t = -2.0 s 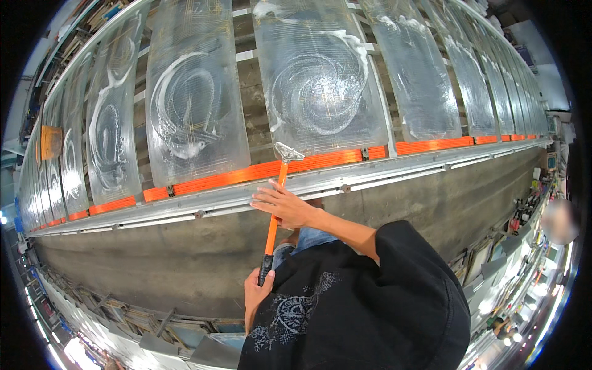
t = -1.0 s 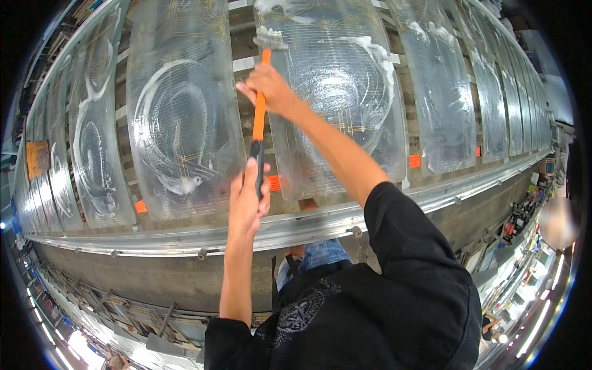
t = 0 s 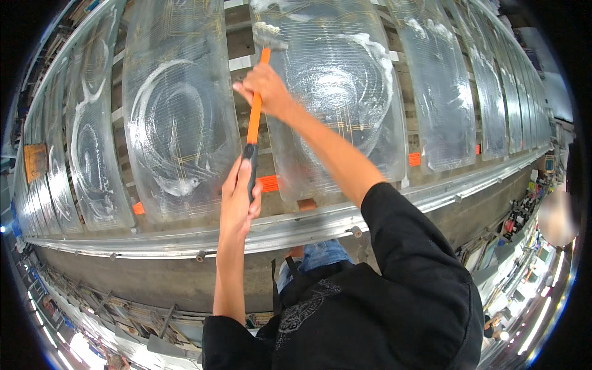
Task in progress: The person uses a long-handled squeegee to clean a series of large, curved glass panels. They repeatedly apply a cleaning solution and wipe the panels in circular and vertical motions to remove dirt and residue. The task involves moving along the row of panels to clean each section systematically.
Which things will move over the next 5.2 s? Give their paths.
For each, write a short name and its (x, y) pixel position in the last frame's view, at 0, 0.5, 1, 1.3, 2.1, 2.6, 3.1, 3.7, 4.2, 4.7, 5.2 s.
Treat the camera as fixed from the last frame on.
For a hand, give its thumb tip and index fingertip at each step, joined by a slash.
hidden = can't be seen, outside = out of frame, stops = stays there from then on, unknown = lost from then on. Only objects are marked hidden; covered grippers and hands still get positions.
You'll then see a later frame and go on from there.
orange long-handled scraper with black grip: (255, 113) (279, 241) (255, 109) (272, 198) (257, 103) (288, 243) (265, 139) (295, 242) (297, 89) (293, 235) (274, 106)
left hand: (247, 167)/(250, 157) (268, 296)/(267, 282) (249, 161)/(254, 154) (263, 253)/(259, 236) (251, 151)/(258, 147) (275, 298)/(272, 281) (260, 195)/(262, 184) (280, 295)/(278, 278) (290, 132)/(290, 126) (275, 290)/(273, 273) (267, 155)/(270, 146)
right hand: (235, 92)/(256, 97) (260, 236)/(276, 239) (233, 88)/(255, 91) (255, 172)/(271, 178) (236, 80)/(256, 83) (272, 236)/(286, 240) (243, 113)/(262, 119) (281, 230)/(294, 236) (280, 64)/(296, 70) (280, 223)/(292, 228) (256, 81)/(273, 84)

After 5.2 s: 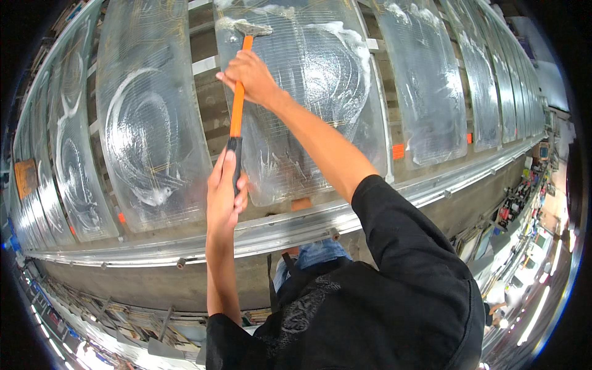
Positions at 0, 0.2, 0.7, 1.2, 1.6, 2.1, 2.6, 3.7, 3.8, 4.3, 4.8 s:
orange long-handled scraper with black grip: (238, 108) (250, 158) (268, 223) (269, 125) (277, 233) (262, 104) (279, 232) (291, 235) (292, 192) (285, 153) (290, 201)
left hand: (230, 162)/(236, 151) (238, 217)/(239, 201) (248, 277)/(248, 260) (252, 182)/(252, 169) (260, 285)/(258, 268) (250, 155)/(250, 144) (270, 288)/(266, 270) (281, 286)/(276, 269) (285, 256)/(279, 240) (277, 211)/(272, 196) (276, 261)/(273, 244)
right hand: (219, 83)/(237, 85) (232, 129)/(249, 134) (256, 205)/(268, 211) (257, 96)/(270, 101) (263, 214)/(275, 218) (248, 78)/(263, 80) (268, 218)/(270, 217) (275, 214)/(289, 217) (273, 174)/(287, 177) (269, 124)/(284, 127) (274, 191)/(289, 190)

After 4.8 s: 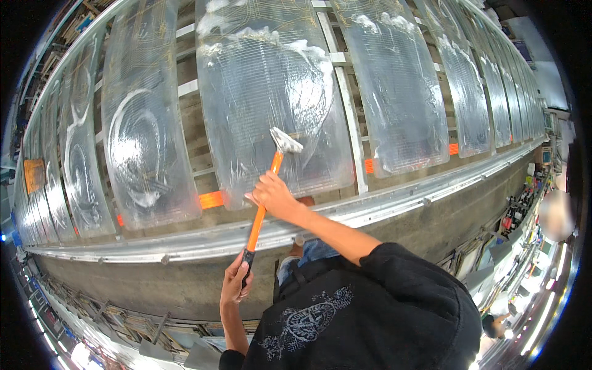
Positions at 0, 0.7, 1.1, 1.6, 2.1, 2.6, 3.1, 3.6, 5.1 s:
orange long-handled scraper with black grip: (262, 209) (273, 219) (261, 200) (274, 167) (276, 229) (270, 143) (303, 235) (288, 91) (324, 219)
left hand: (246, 263)/(246, 248) (256, 274)/(255, 257) (240, 254)/(240, 241) (256, 218)/(254, 204) (254, 279)/(252, 266) (253, 195)/(250, 183) (288, 285)/(286, 268) (291, 123)/(288, 119) (324, 273)/(317, 258)
right hand: (247, 199)/(261, 200) (262, 207)/(273, 207) (253, 187)/(260, 187) (263, 141)/(276, 143) (267, 214)/(277, 217) (259, 111)/(278, 115) (293, 222)/(306, 217) (267, 71)/(282, 71) (309, 210)/(319, 209)

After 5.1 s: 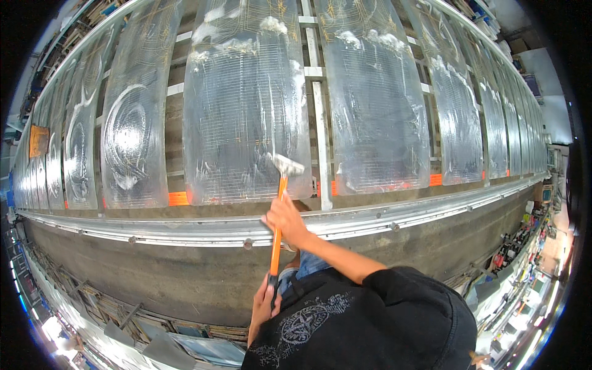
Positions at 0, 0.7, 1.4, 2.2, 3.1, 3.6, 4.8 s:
orange long-handled scraper with black grip: (278, 231) (289, 99) (299, 245) (290, 209) (254, 188) (247, 157) (209, 190)
left hand: (272, 285)/(269, 270) (282, 129)/(280, 129) (315, 292)/(307, 277) (313, 253)/(305, 242) (280, 228)/(275, 219) (263, 196)/(262, 187) (200, 240)/(206, 232)
right hand: (264, 220)/(274, 220) (274, 79)/(287, 80) (286, 251)/(293, 246) (273, 214)/(280, 209) (237, 190)/(239, 183) (227, 154)/(232, 147) (198, 190)/(204, 192)

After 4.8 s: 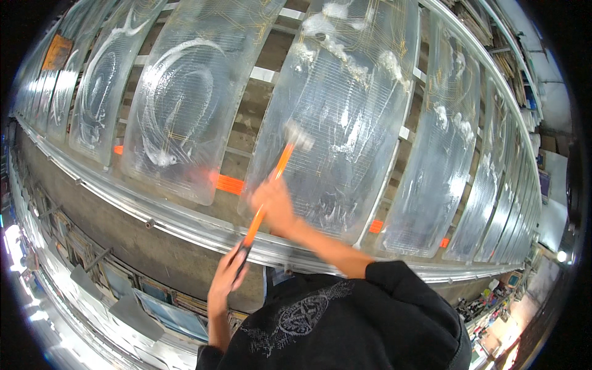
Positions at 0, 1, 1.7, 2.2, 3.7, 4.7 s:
orange long-handled scraper with black grip: (265, 203) (227, 245) (233, 247) (268, 214) (348, 141) (312, 147)
left hand: (243, 253)/(246, 242) (196, 290)/(200, 281) (183, 275)/(188, 265) (231, 263)/(232, 254) (333, 179)/(328, 172) (291, 191)/(293, 184)
right hand: (253, 199)/(260, 205) (217, 255)/(220, 254) (225, 250)/(225, 246) (265, 201)/(267, 201) (342, 108)/(352, 116) (304, 115)/(317, 124)

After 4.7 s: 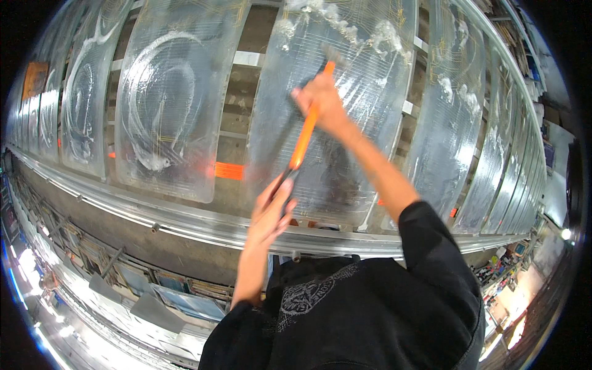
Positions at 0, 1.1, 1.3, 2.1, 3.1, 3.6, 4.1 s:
orange long-handled scraper with black grip: (307, 132) (289, 230) (256, 237) (104, 225) (99, 118) (96, 133) (85, 162)
left hand: (288, 183)/(291, 174) (267, 275)/(271, 268) (237, 281)/(242, 271) (122, 265)/(123, 252) (86, 170)/(95, 175) (85, 188)/(95, 177) (84, 212)/(91, 199)
right hand: (295, 98)/(310, 107) (290, 204)/(298, 203) (253, 220)/(261, 214) (178, 174)/(189, 152) (135, 146)/(145, 122) (182, 69)/(202, 50) (128, 125)/(134, 101)

